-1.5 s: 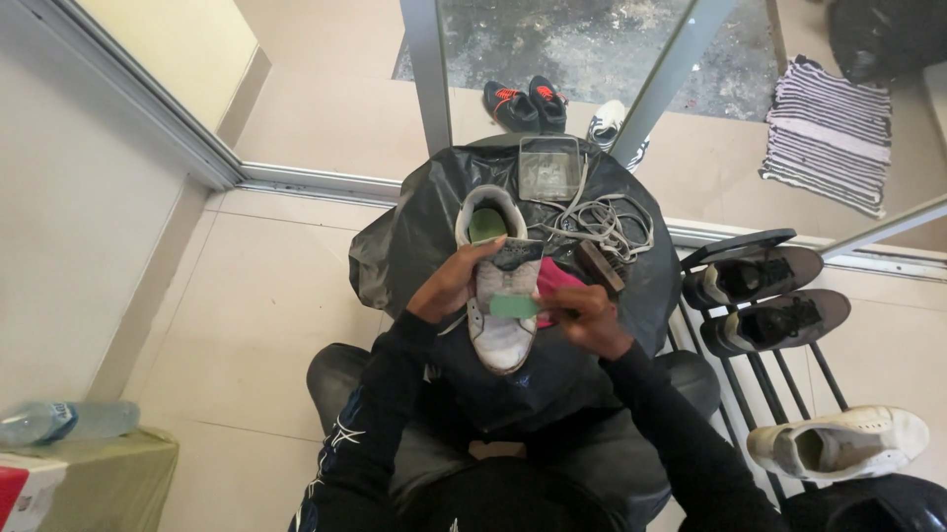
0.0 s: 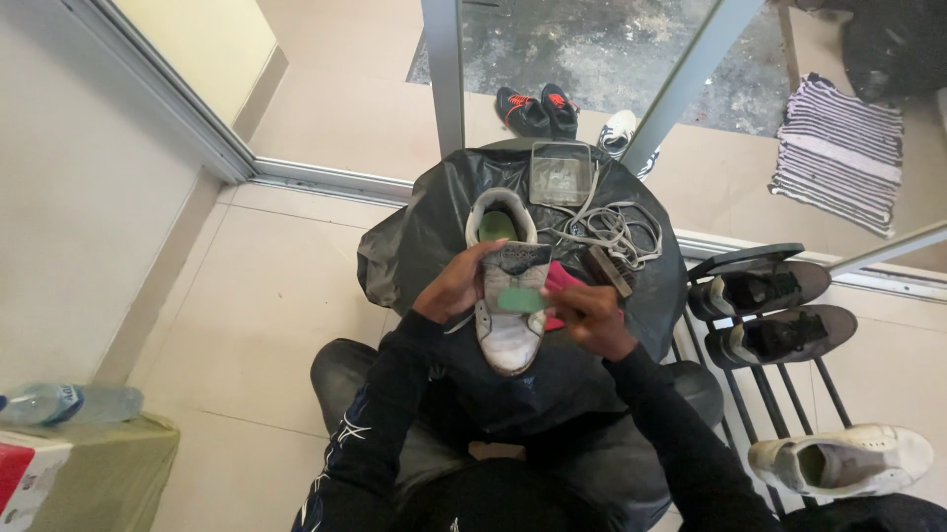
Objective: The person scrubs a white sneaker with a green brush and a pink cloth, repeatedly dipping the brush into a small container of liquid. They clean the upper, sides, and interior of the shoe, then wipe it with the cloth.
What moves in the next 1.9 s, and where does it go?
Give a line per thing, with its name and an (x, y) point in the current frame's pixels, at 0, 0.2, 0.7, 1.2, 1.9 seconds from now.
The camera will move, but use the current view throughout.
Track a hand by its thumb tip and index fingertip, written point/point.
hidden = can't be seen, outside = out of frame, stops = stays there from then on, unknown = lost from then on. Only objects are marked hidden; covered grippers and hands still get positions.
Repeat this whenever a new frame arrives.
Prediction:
green brush: (522, 300) (532, 284) (556, 251) (536, 259) (578, 213)
right hand: (546, 306)/(546, 301) (561, 292)/(558, 302) (566, 271)/(574, 263) (546, 282)/(554, 270) (584, 238)/(594, 234)

